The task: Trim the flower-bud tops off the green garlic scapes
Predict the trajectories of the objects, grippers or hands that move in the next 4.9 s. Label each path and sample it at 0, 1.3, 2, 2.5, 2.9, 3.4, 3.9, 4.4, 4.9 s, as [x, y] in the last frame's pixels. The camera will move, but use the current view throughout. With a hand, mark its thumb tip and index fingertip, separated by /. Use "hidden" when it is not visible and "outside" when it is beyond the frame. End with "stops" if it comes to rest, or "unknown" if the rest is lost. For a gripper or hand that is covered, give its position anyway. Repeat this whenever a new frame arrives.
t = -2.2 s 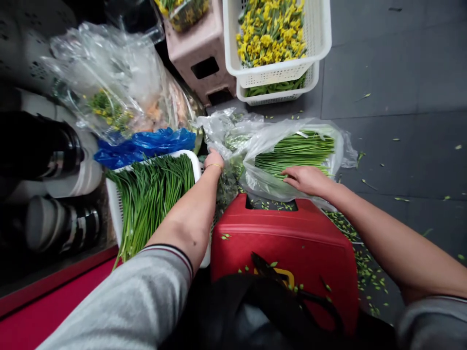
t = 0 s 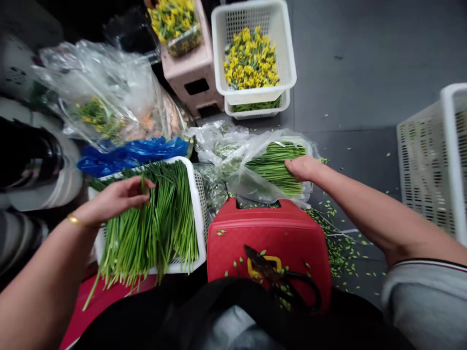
large bunch of garlic scapes: [276, 165] [372, 204] hidden [210, 266] outside outside [281, 314] hidden hidden
black scissors: [281, 277] [281, 277] [281, 277] [281, 277] [278, 277] [280, 286] outside outside hidden
left hand: [154, 199]/[155, 189] [206, 331]/[216, 287] unknown
right hand: [296, 173]/[291, 167] outside outside [210, 310]/[211, 289] [253, 312]/[252, 276] [297, 341]/[300, 326] unknown

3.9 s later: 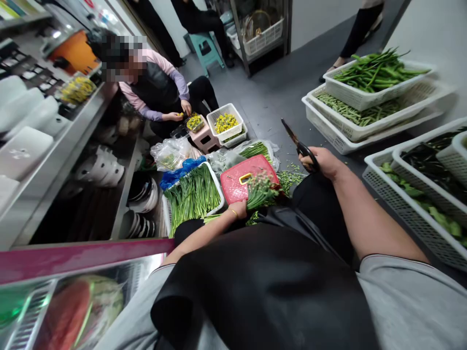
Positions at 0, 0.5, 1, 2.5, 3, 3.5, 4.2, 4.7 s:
large bunch of garlic scapes: [258, 194] [192, 172] [173, 181] [212, 169] [171, 183] [175, 178] [161, 171] [187, 161]
black scissors: [301, 148] [283, 152] hidden [258, 175] stops
left hand: [246, 215]/[248, 203] [203, 190]/[204, 182] [191, 196]/[189, 186] [234, 180]/[230, 179] [206, 186]/[203, 185] [207, 187]/[204, 186] [193, 188]/[193, 185] [211, 183]/[208, 178]
right hand: [298, 161]/[300, 161] [279, 165]/[279, 165] unknown

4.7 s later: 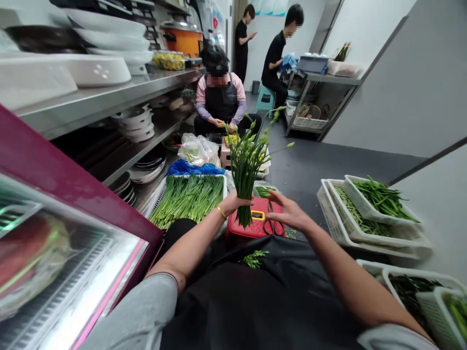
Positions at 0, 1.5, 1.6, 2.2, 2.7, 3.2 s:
large bunch of garlic scapes: [245, 173] [234, 161] [235, 162] [241, 189] [240, 190] [240, 215]
left hand: [256, 205]/[252, 198] [256, 187]/[249, 185] [257, 188]/[250, 185] [255, 208]/[249, 205] [245, 209]/[241, 209] [235, 252]/[234, 245]
right hand: [270, 212]/[270, 191] [234, 220]/[234, 207] [235, 215]/[237, 202] [236, 216]/[237, 210] [236, 237]/[231, 223] [293, 182]/[281, 188]

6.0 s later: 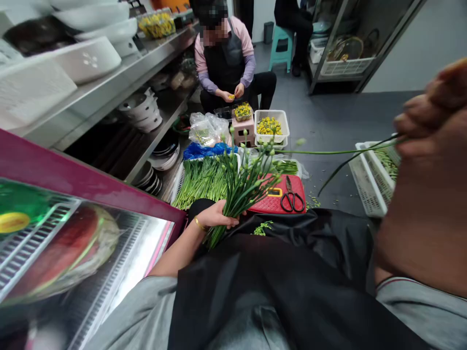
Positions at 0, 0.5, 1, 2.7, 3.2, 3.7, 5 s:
large bunch of garlic scapes: [235, 196] [238, 197] [241, 197] [242, 198] [246, 199] [236, 197] [232, 183]
small bunch of garlic scapes: hidden [328, 154] [327, 149] hidden [310, 163] [431, 123] [361, 154]
left hand: [240, 226]/[243, 218] [243, 226]/[246, 217] [243, 229]/[247, 220] [239, 232]/[244, 224] [245, 232]/[248, 224] [237, 226]/[241, 219] [247, 199]/[240, 198]

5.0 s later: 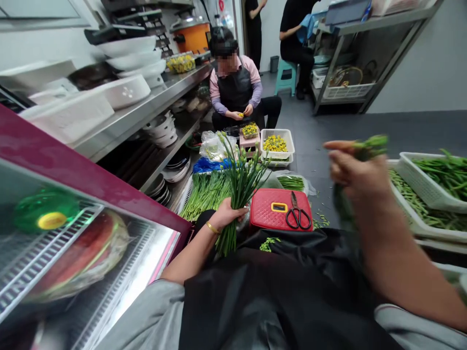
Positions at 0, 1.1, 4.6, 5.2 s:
large bunch of garlic scapes: [238, 194] [241, 198] [249, 200] [247, 203]
small bunch of garlic scapes: [354, 170] [328, 160] [373, 159] [346, 149]
right hand: [329, 147]/[327, 148] [285, 151]/[286, 150] [348, 130]/[340, 138] [317, 119]/[319, 133]

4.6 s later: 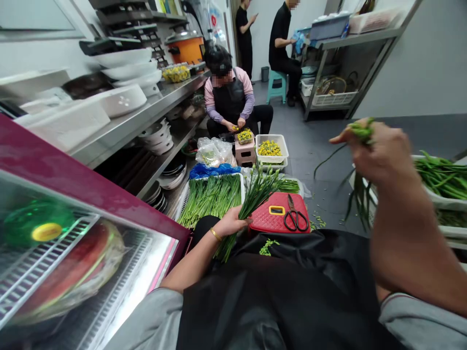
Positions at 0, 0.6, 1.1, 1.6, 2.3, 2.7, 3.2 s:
large bunch of garlic scapes: [248, 204] [245, 207] [224, 182] [224, 190] [242, 191] [249, 195] [254, 199]
small bunch of garlic scapes: [360, 160] [336, 152] [324, 169] [281, 192] [257, 198] [265, 190] [280, 177]
left hand: [253, 222]/[248, 218] [250, 223]/[248, 218] [238, 188]/[233, 188] [229, 200]/[242, 186] [253, 202]/[258, 199] [255, 212]/[265, 206] [264, 215]/[269, 210]
right hand: [336, 135]/[330, 142] [309, 126]/[311, 139] [271, 143]/[264, 138] [269, 164]/[268, 168] [253, 165]/[249, 175] [267, 157]/[263, 166] [293, 154]/[290, 145]

